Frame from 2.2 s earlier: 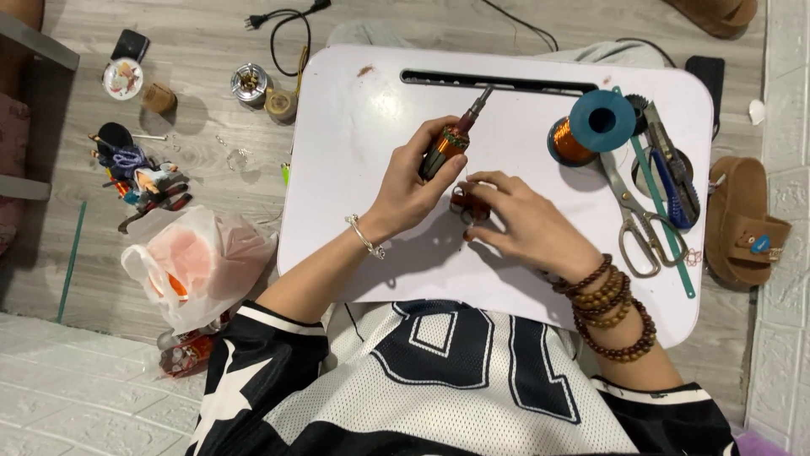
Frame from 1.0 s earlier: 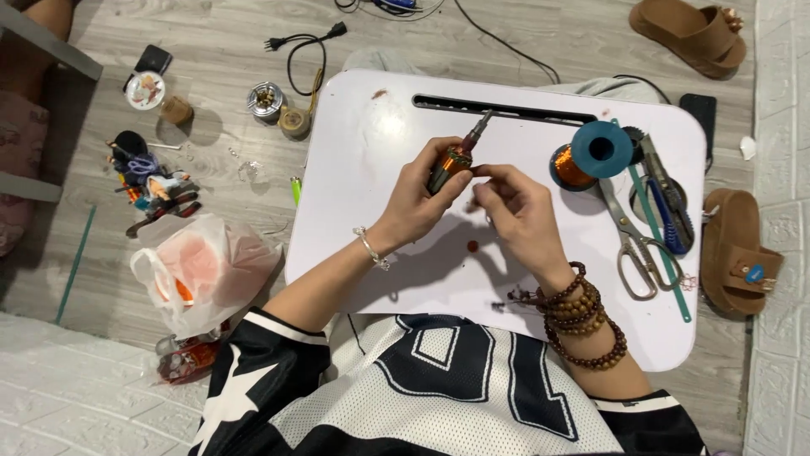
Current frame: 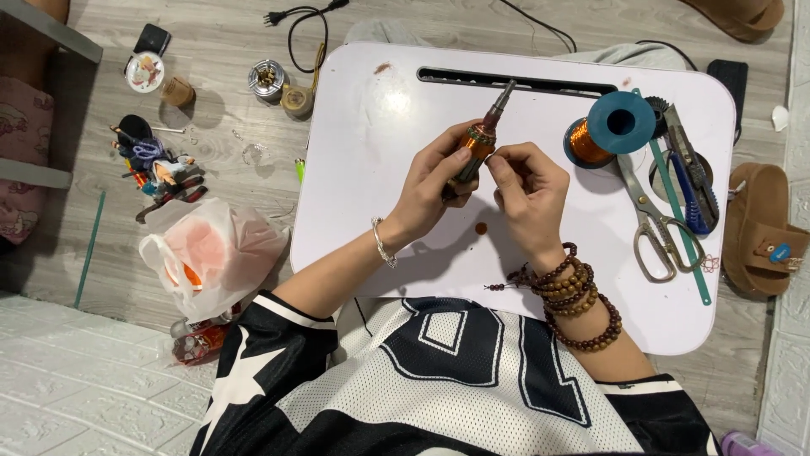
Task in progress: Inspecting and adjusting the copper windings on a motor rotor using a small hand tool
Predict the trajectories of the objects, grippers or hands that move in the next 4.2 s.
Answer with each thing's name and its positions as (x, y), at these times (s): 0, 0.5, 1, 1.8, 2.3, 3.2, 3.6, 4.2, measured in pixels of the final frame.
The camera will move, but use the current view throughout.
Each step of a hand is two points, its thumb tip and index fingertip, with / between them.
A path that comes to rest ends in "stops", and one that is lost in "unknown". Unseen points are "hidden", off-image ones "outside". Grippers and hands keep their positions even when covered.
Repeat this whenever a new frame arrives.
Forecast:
left hand: (464, 152)/(486, 126) (463, 154)/(490, 129) (475, 156)/(493, 137) (472, 158)/(489, 127) (468, 156)/(494, 133) (469, 155)/(487, 124) (466, 145)/(495, 120) (475, 166)/(490, 129)

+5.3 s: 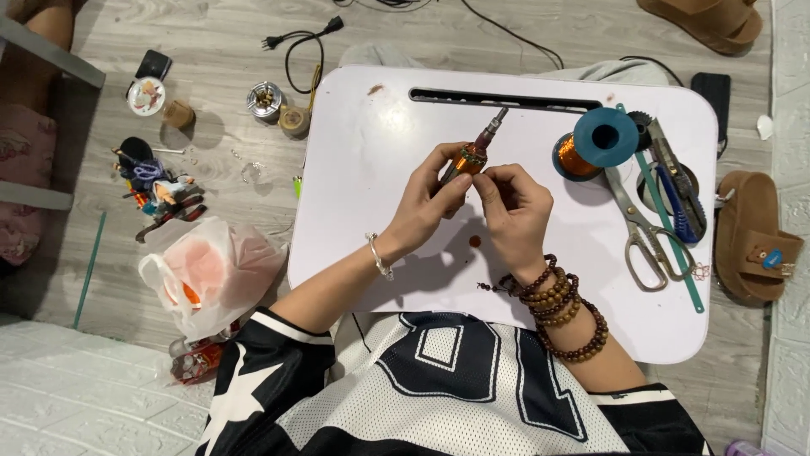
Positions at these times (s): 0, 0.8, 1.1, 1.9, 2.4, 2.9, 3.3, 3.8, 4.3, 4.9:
left hand: (465, 174)/(478, 149) (464, 168)/(486, 152) (447, 158)/(478, 142) (467, 182)/(484, 156) (459, 172)/(484, 152) (443, 164)/(470, 147) (466, 179)/(473, 144) (464, 173)/(474, 141) stops
right hand: (475, 170)/(475, 183) (481, 172)/(479, 186) (471, 172)/(471, 186) (483, 173)/(478, 187) (482, 173)/(477, 187) (474, 173)/(469, 188) (473, 176)/(472, 191) (466, 186)/(464, 198) (497, 197)/(495, 155) (472, 184)/(473, 171)

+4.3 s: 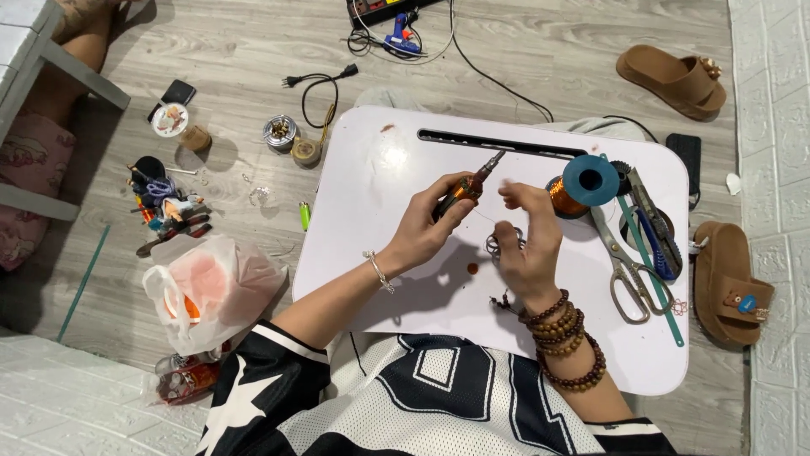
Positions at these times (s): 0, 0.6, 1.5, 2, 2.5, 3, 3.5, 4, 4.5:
right hand: (499, 222)/(498, 186) (476, 210)/(477, 200) (488, 205)/(483, 211) stops

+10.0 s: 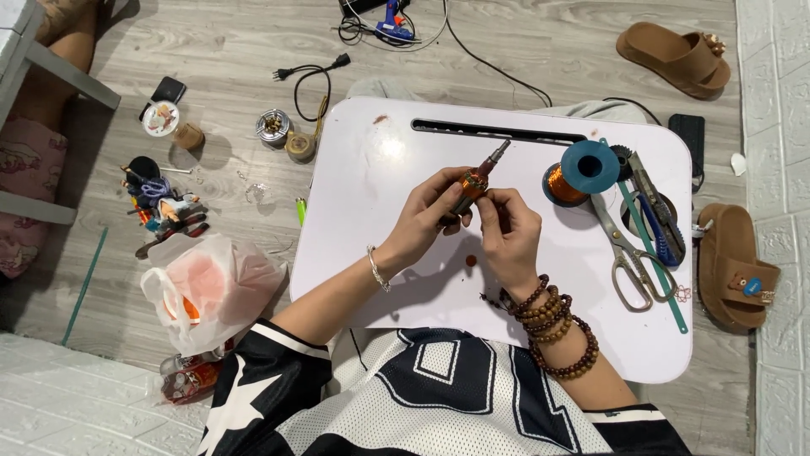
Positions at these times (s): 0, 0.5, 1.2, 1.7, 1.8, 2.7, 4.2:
left hand: (457, 185)/(476, 173) (462, 193)/(478, 179) (465, 198)/(480, 180) (462, 193)/(480, 173) (469, 201)/(480, 174) (464, 198)/(478, 172) (459, 194)/(472, 164)

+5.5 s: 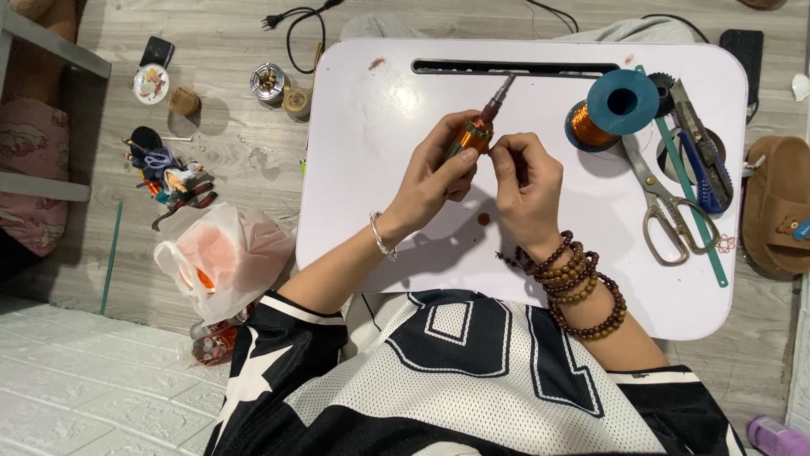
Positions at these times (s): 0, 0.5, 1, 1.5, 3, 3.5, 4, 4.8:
left hand: (470, 151)/(484, 119) (459, 132)/(487, 109) (466, 149)/(486, 120) (476, 150)/(492, 123) (463, 139)/(481, 114) (467, 147)/(484, 120) (468, 140)/(489, 119) (454, 137)/(475, 105)

